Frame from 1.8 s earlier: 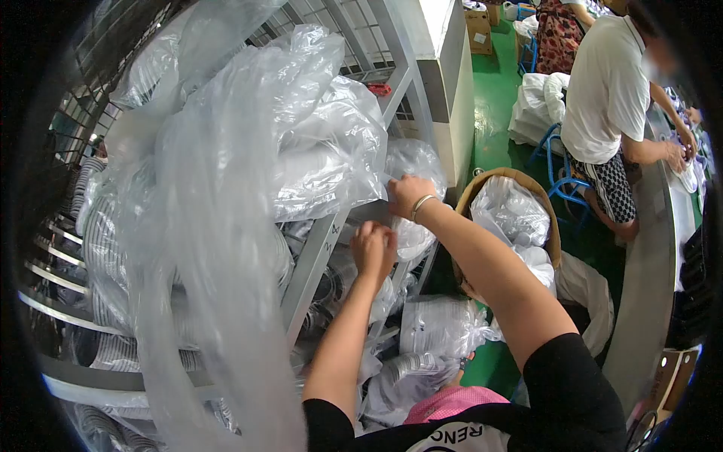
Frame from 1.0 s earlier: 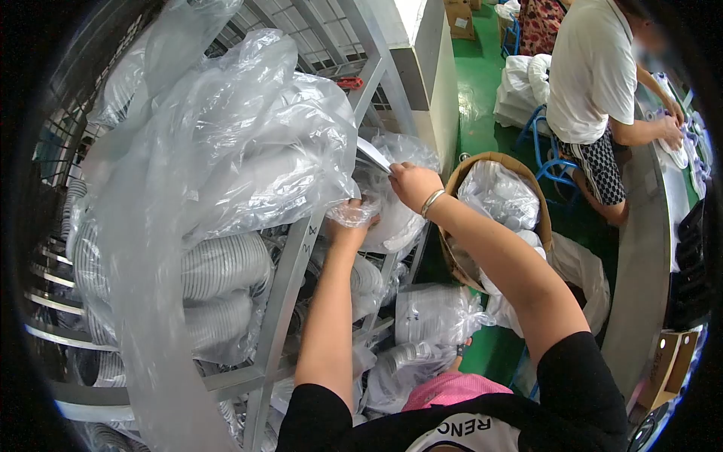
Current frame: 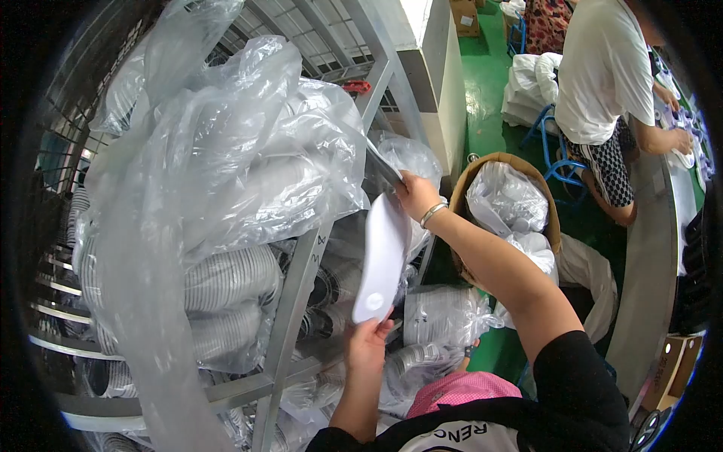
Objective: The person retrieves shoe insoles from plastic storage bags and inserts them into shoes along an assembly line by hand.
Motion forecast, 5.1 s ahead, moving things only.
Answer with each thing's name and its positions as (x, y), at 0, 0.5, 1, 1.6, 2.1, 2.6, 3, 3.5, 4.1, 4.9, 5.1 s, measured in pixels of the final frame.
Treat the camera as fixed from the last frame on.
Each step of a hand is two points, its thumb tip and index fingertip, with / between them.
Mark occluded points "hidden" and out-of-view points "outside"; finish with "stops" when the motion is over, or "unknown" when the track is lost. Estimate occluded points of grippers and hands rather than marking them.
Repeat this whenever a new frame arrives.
pale lavender insole: (384, 166) (377, 159) (379, 153) (498, 235) (581, 352) hidden hidden hidden hidden hidden hidden
pale lavender insole: (382, 258) (371, 212) (371, 184) (358, 168) (421, 238) hidden hidden hidden hidden hidden hidden
left hand: (373, 321)/(370, 301) (357, 215)/(371, 208) (368, 209)/(353, 217) (358, 189)/(343, 206) (438, 277)/(439, 264) outside unknown
right hand: (398, 185)/(400, 184) (392, 183)/(390, 169) (395, 170)/(393, 158) (533, 284)/(529, 273) (574, 385)/(572, 374) unknown

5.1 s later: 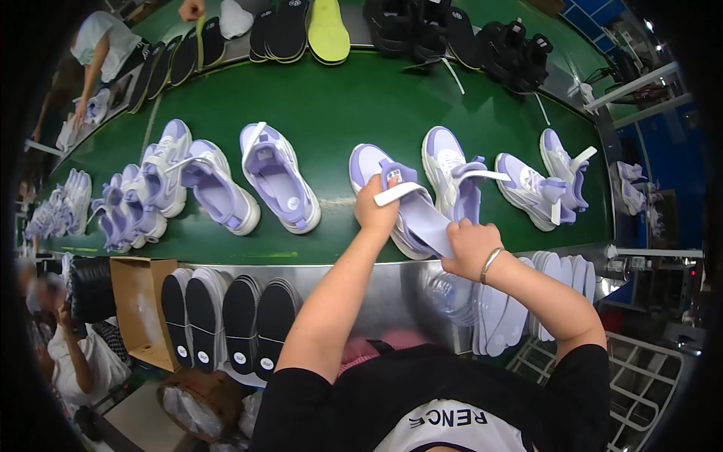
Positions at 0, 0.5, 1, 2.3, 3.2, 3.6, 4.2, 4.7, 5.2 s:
pale lavender insole: (516, 311) (516, 311) (516, 311) (516, 311) (516, 311) (537, 283) (508, 245) (484, 210) (458, 197)
pale lavender insole: (426, 223) (412, 205) hidden (411, 227) (403, 226) (387, 218) (361, 205) stops
white and purple sneaker: (390, 198) (387, 197) (384, 197) (393, 208) (392, 204) (344, 191) stops
white and purple sneaker: (452, 175) (452, 175) (452, 175) (452, 175) (452, 175) (452, 175) (453, 191) (443, 190) (438, 190)
left hand: (394, 179)/(387, 187) (398, 205)/(394, 177) (392, 206)/(390, 177) (383, 173)/(389, 182) (385, 193)/(386, 194) (446, 172)/(448, 146) (473, 176)/(459, 171) (456, 169)/(442, 167) (445, 171)/(440, 170)
right hand: (456, 260)/(460, 243) (405, 225)/(406, 221) (401, 229)/(391, 206) (400, 185)/(394, 176) (515, 297)/(517, 290) (524, 308)/(538, 307) (509, 231)/(505, 236) (514, 237)/(514, 230) (473, 212)/(469, 211)

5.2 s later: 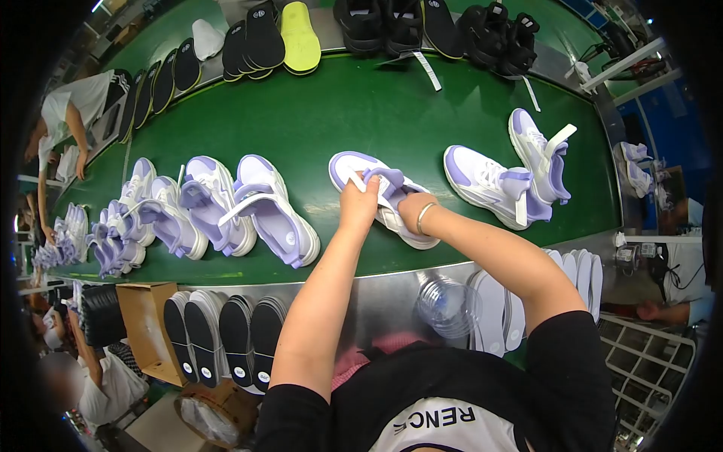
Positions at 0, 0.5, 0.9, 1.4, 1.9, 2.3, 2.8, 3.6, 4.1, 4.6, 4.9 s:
pale lavender insole: (402, 201) (402, 206) (405, 212) (389, 209) (372, 205) (337, 189) (337, 189) (337, 189) hidden hidden hidden
white and purple sneaker: (384, 195) (385, 197) (385, 198) (389, 203) (361, 193) (311, 186) stops
white and purple sneaker: (493, 186) (493, 186) (493, 186) (493, 186) (493, 186) (493, 186) (498, 201) (501, 191) (503, 199) stops
white and purple sneaker: (539, 156) (539, 156) (539, 156) (539, 156) (539, 156) (539, 156) (531, 174) (529, 185) (524, 179) stops
left hand: (372, 178)/(369, 177) (373, 179)/(365, 176) (374, 188)/(372, 185) (365, 173)/(376, 183) (345, 152)/(341, 163) (460, 202)/(452, 192) (419, 276)/(415, 275) (499, 197)/(477, 181) (476, 188)/(472, 183) unknown
right hand: (412, 219)/(410, 218) (423, 235)/(419, 225) (426, 243)/(417, 230) (387, 187)/(378, 179) (479, 260)/(472, 254) (538, 249)/(536, 241) (530, 220)/(529, 215) (522, 384)/(525, 378) (443, 417)/(441, 418) unknown

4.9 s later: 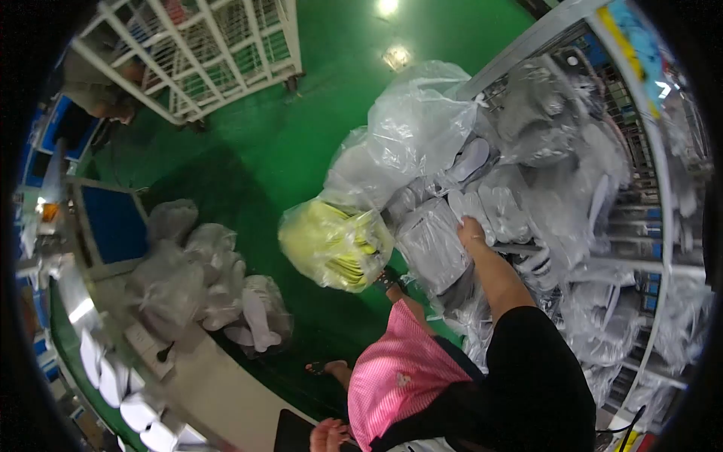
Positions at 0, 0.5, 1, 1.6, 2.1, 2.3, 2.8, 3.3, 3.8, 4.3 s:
pale lavender insole: hidden hidden hidden hidden (199, 369) (165, 445) outside outside stops
left hand: (331, 432)/(330, 423) (379, 350)/(378, 348) (390, 342)/(389, 339) (404, 318)/(399, 311) outside outside outside outside outside outside
right hand: (456, 226)/(461, 221) (450, 167)/(452, 161) (459, 177)/(461, 169) (480, 212)/(482, 203) outside outside unknown

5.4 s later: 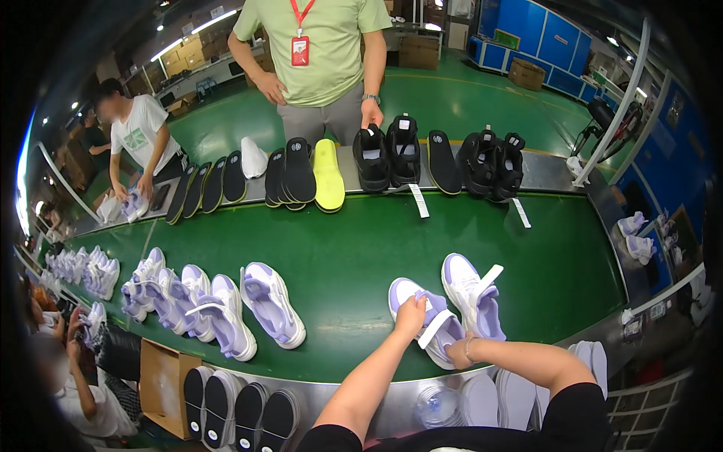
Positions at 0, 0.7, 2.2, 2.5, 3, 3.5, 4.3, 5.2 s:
white and purple sneaker: (427, 323) (400, 312) (388, 299) stops
white and purple sneaker: (473, 297) (473, 297) (450, 311) (450, 310) (449, 311) (449, 308) (468, 315) (465, 316)
pale lavender insole: (446, 339) (414, 324) (404, 319) stops
pale lavender insole: (479, 400) (479, 400) (461, 319) (469, 323) (457, 321) (459, 323) (476, 339) (469, 330)
white and purple sneaker: hidden hidden (544, 315) (544, 315) (544, 315) (544, 315) (544, 315) (589, 271)
left hand: (424, 296)/(419, 303) (397, 292)/(391, 274) (454, 291)/(449, 293) (453, 290)/(443, 288) (455, 292)/(448, 292) (450, 292)/(441, 290) (472, 320)/(473, 306) (447, 331)/(414, 310)
right hand: (459, 367)/(453, 353) (518, 355)/(520, 348) (467, 334)/(469, 326) (485, 343)/(487, 335) (461, 332)/(460, 327) (477, 350)/(470, 343) (508, 317)/(503, 312) (583, 296)/(590, 291)

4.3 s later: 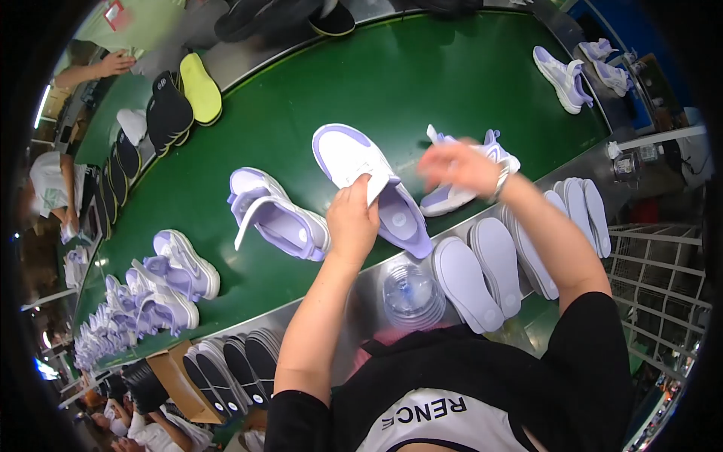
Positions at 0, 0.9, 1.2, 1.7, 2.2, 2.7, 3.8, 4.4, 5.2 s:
white and purple sneaker: (371, 186) (368, 189) (356, 193) (302, 170) stops
pale lavender insole: (396, 216) (381, 206) (368, 212) (311, 180) stops
white and purple sneaker: (469, 181) (555, 93) (558, 95) (550, 82) (544, 74) (446, 119) (381, 182) (389, 200) (401, 194)
white and purple sneaker: (563, 79) (563, 79) (563, 79) (566, 76) (564, 77) (478, 106) (418, 163) (418, 163) (430, 167)
left hand: (372, 195)/(366, 176) (345, 220)/(288, 209) (343, 196)/(324, 187) (354, 234)/(326, 212) (409, 289)/(399, 274) (383, 214)/(354, 187) (369, 136)/(375, 143) (376, 151)/(377, 154) (391, 190)/(370, 177)
right hand: (429, 178)/(423, 169) (553, 126)/(561, 120) (561, 130)/(567, 120) (565, 115)/(568, 106) (552, 108)/(558, 102) (458, 159)/(467, 148) (421, 224)/(422, 202) (399, 155)/(407, 148) (426, 149)/(427, 147)

